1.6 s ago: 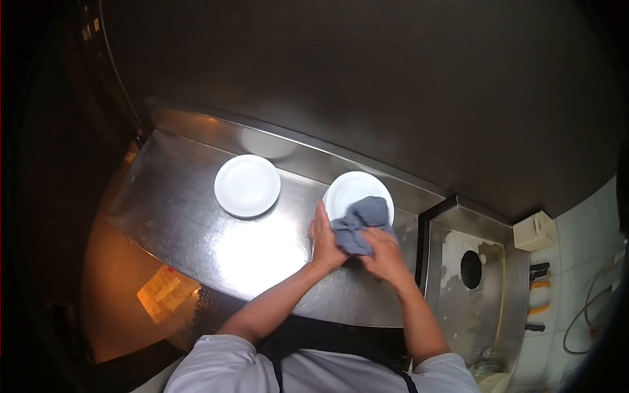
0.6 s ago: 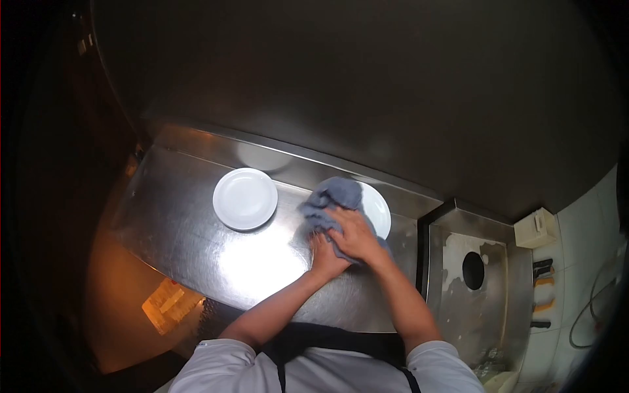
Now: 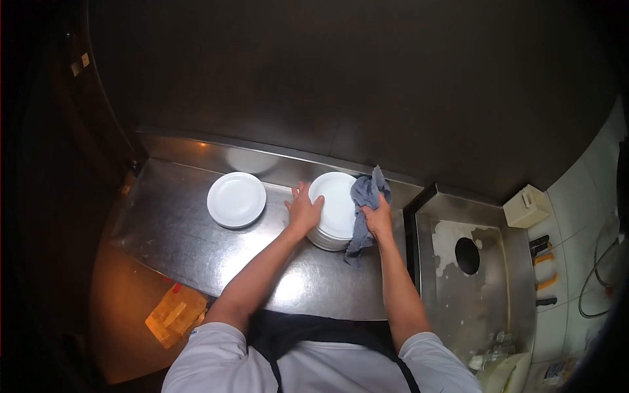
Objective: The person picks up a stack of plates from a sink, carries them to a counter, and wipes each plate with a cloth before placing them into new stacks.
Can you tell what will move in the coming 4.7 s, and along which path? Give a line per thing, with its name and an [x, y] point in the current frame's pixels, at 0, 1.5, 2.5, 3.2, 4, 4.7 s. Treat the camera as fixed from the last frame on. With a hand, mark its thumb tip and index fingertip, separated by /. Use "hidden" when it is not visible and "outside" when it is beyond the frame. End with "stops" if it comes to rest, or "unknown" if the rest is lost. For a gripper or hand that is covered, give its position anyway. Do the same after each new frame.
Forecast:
blue-gray cloth: [367, 204] [367, 183] [296, 252] [374, 177] [343, 190] [323, 214]
white plate: [338, 205] [318, 186] [222, 214] [236, 198] stops
left hand: [322, 197]/[308, 184] [285, 173]/[285, 164] [206, 225]/[200, 228] [319, 230]/[282, 200] [340, 239]/[303, 197] [328, 239]/[311, 199]
right hand: [361, 207]/[372, 189] [357, 187]/[359, 173] [303, 249]/[304, 240] [354, 199]/[368, 188] [337, 217]/[342, 194] [330, 240]/[328, 216]

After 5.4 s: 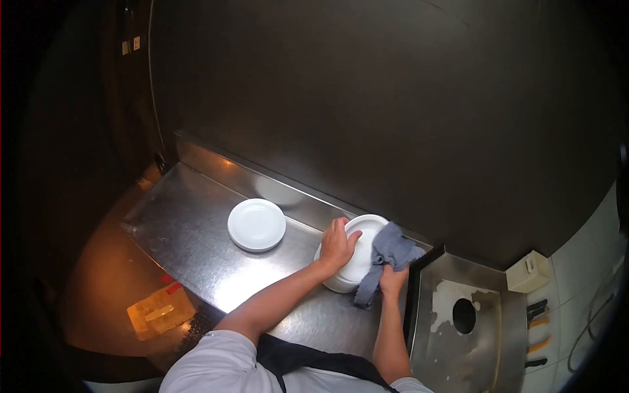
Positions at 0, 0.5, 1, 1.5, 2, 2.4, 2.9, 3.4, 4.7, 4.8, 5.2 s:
blue-gray cloth: [391, 252] [377, 298] [363, 287] [354, 263] [322, 277] [329, 278] [402, 249] [352, 234] [379, 246] [385, 247] [397, 214]
white plate: [366, 249] [378, 244] [354, 227] [340, 227] [241, 236] [244, 232] [257, 221] stops
white plate: hidden hidden hidden hidden [350, 252] [350, 252] [350, 252] [350, 252] [353, 252] [361, 249] [393, 262]
left hand: [357, 232]/[345, 223] [358, 227]/[357, 226] [334, 215]/[330, 218] [305, 215]/[311, 215] [224, 240]/[220, 239] [230, 242]/[221, 242] [254, 232]/[228, 232] [348, 286]/[317, 248] [341, 242]/[329, 223] [348, 237]/[338, 222] [372, 238]/[370, 240]
right hand: [385, 262]/[399, 250] [405, 268]/[393, 252] [370, 262]/[369, 251] [359, 248]/[363, 244] [318, 281]/[321, 272] [329, 288]/[335, 276] [394, 253]/[399, 248] [337, 253]/[364, 230] [372, 262]/[388, 250] [378, 263]/[393, 251] [405, 270]/[394, 253]

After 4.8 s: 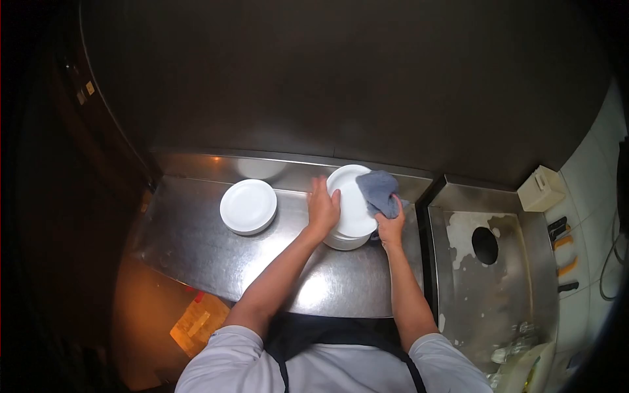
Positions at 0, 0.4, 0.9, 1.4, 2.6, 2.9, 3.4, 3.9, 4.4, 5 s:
blue-gray cloth: [379, 192] [377, 154] [361, 160] [382, 178] [338, 225] [344, 192] [347, 192] [347, 191] [366, 192] [386, 184]
white plate: [354, 200] [388, 206] [360, 212] [320, 201] [246, 204] stops
left hand: [336, 192]/[322, 179] [358, 186]/[358, 189] [332, 192]/[335, 194] [288, 190]/[292, 184] [246, 217]/[221, 225] [337, 239]/[299, 215] [353, 242]/[309, 209] [353, 239]/[310, 208] [335, 217]/[314, 200] [330, 186]/[321, 183]
right hand: [376, 210]/[389, 194] [402, 212]/[387, 196] [373, 212]/[355, 195] [364, 191]/[366, 181] [338, 230]/[348, 214] [342, 210]/[362, 183] [348, 216]/[354, 193] [357, 211]/[355, 189] [371, 212]/[380, 189] [389, 198]/[398, 178]

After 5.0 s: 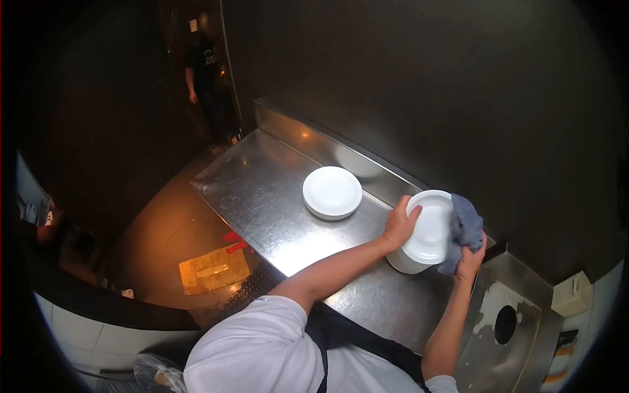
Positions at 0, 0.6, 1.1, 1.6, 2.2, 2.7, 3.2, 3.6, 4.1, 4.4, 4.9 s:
blue-gray cloth: [465, 228] [481, 211] [463, 244] [377, 261] [412, 257] [443, 207] [436, 221] [418, 234] [439, 226] [455, 225] [446, 267]
white plate: [430, 227] [436, 273] [422, 224] [361, 193] [321, 195] [337, 188] stops
white plate: hidden [420, 234] [420, 234] [420, 234] [420, 234] [420, 234] [420, 234] [420, 234] [420, 239] [428, 233] [440, 223]
left hand: [421, 208]/[414, 202] [435, 233]/[431, 230] [400, 209]/[397, 208] [342, 199]/[339, 192] [310, 203]/[297, 201] [382, 220]/[356, 193] [422, 258]/[393, 213] [412, 259]/[399, 219] [423, 221]/[407, 206] [427, 215]/[419, 204] [426, 210]/[420, 212]
right hand: [462, 241]/[476, 228] [467, 253]/[452, 236] [449, 248]/[457, 239] [364, 273]/[371, 259] [399, 270]/[406, 259] [429, 218]/[446, 212] [427, 240]/[436, 222] [414, 257]/[420, 235] [435, 244]/[451, 229] [455, 242]/[469, 226] [461, 264]/[451, 246]

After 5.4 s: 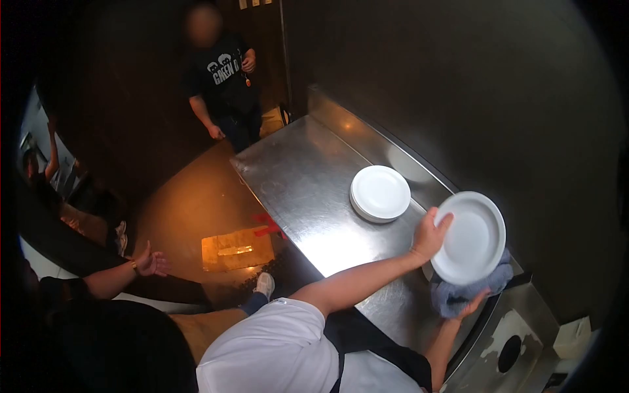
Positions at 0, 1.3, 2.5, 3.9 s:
blue-gray cloth: [467, 290] [448, 281] [441, 242] [478, 247]
white plate: [468, 238] [373, 194] [384, 193] [384, 193]
white plate: hidden [460, 254] [460, 254] [455, 269]
left hand: [454, 221]/[449, 222] [357, 201]/[341, 197] [436, 287]/[435, 253] [456, 234]/[449, 235]
right hand: [483, 291]/[480, 274] [441, 285]/[449, 273] [431, 266]/[442, 243] [488, 273]/[486, 253]

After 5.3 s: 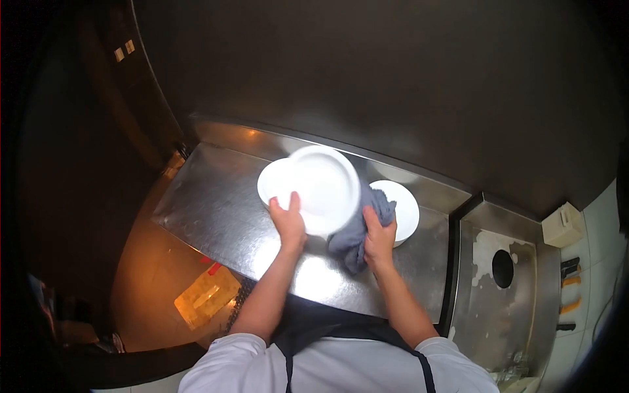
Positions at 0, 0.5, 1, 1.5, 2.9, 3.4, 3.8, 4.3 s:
blue-gray cloth: [362, 224] [395, 207] [389, 189] [401, 198] [396, 199] [425, 190] [427, 174] [392, 236]
white plate: [318, 191] [272, 194] [289, 183] stops
white plate: [390, 210] [390, 210] [390, 210] [390, 210] [393, 212] [426, 217] [398, 229] [374, 195]
left hand: [291, 194]/[283, 194] [261, 208]/[246, 206] [318, 204]/[289, 193] [389, 247]/[354, 208] [382, 207]/[376, 203] [396, 197]/[391, 184] [380, 210]/[375, 202] [344, 192]/[340, 186]
right hand: [372, 204]/[377, 196] [425, 211]/[419, 197] [387, 200]/[417, 177] [397, 213]/[408, 200] [410, 213]/[418, 203] [442, 201]/[431, 192] [441, 190]/[412, 182] [398, 201]/[396, 194]

